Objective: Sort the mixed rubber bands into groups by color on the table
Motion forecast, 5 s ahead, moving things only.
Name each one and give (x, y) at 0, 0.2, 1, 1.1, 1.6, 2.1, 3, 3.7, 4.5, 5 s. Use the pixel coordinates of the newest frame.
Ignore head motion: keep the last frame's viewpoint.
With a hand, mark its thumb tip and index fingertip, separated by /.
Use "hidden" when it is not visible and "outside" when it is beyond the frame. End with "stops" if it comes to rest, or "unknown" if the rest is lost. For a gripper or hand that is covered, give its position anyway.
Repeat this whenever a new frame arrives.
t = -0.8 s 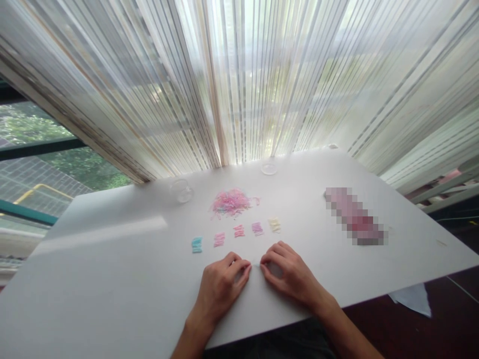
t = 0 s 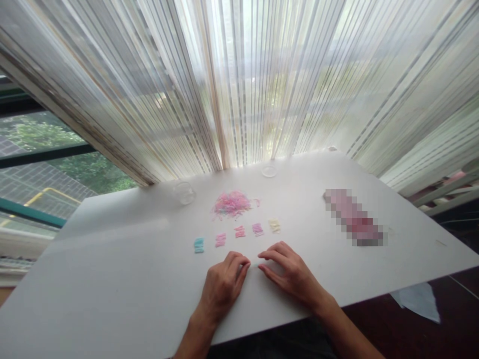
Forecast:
blue rubber band: (257, 265) (257, 265) (257, 265) (257, 265) (257, 264) (254, 263) (196, 246) hidden hidden hidden
yellow rubber band: hidden (257, 263) (275, 223) (275, 224) hidden hidden hidden hidden hidden hidden
left hand: (246, 265)/(248, 264) (250, 267)/(253, 267) (249, 267)/(252, 261) (250, 268)/(253, 260) (253, 265)/(256, 265) (249, 265)/(252, 264) (193, 247)/(193, 244) (196, 252)/(194, 233) (198, 245)/(199, 233) (239, 204)/(241, 189)
right hand: (264, 264)/(258, 258) (263, 263)/(256, 263) (280, 224)/(277, 224) (281, 225)/(277, 223) (283, 231)/(278, 233) (262, 259)/(258, 262) (263, 257)/(258, 259) (263, 257)/(258, 259) (269, 235)/(265, 238) (269, 196)/(266, 199)

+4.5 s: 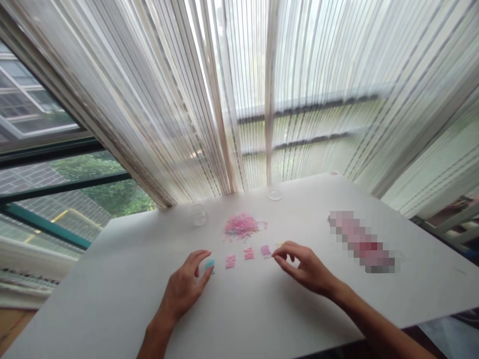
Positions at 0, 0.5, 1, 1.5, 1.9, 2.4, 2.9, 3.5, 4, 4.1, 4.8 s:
small bunch of mixed rubber bands: hidden hidden hidden hidden hidden hidden (244, 220) (240, 213) (238, 214) (237, 214) (251, 289)
left hand: (209, 266)/(210, 254) (247, 226)/(250, 211) (245, 227)/(249, 220) (243, 217)/(247, 219) (241, 221)/(246, 223) (242, 218)/(245, 220) (242, 224)/(247, 221) (240, 214)/(244, 215) (239, 214)/(243, 216) (240, 213)/(243, 214) (252, 293)/(256, 290)
right hand: (277, 257)/(273, 260) (276, 219)/(273, 222) (275, 219)/(273, 222) (275, 219)/(274, 223) (276, 220)/(274, 222) (274, 222)/(271, 222) (262, 222)/(259, 222) (292, 238)/(290, 241) (292, 239)/(290, 241) (292, 239)/(290, 241) (264, 294)/(258, 277)

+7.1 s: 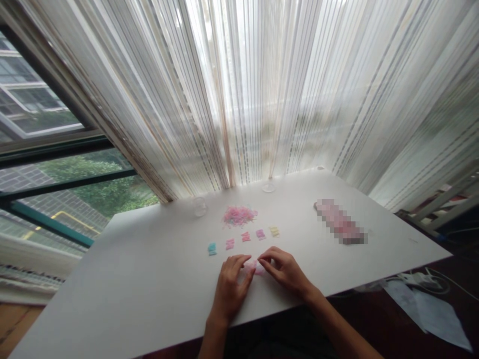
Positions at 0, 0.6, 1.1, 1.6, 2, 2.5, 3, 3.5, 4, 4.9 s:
pink rubber band: hidden hidden hidden (250, 265) (244, 261) (226, 248) (228, 248) (229, 250) (229, 250) hidden
left hand: (251, 269)/(252, 258) (248, 268)/(250, 267) (247, 268)/(250, 265) (248, 268)/(250, 266) (242, 263)/(244, 262) (224, 250)/(225, 249) (224, 253)/(226, 249) (228, 256)/(231, 252) (228, 257)/(230, 251) (252, 270)/(254, 261)

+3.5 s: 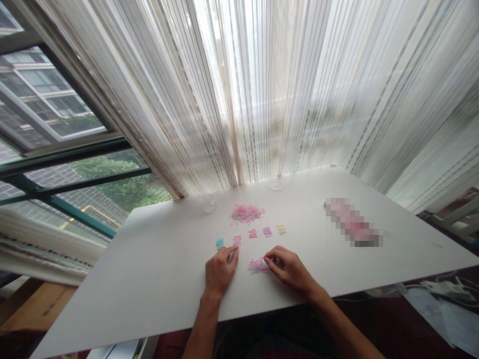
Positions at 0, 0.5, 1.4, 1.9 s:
left hand: (235, 252)/(238, 248) (235, 252)/(238, 247) (258, 266)/(260, 258) (257, 267)/(259, 259)

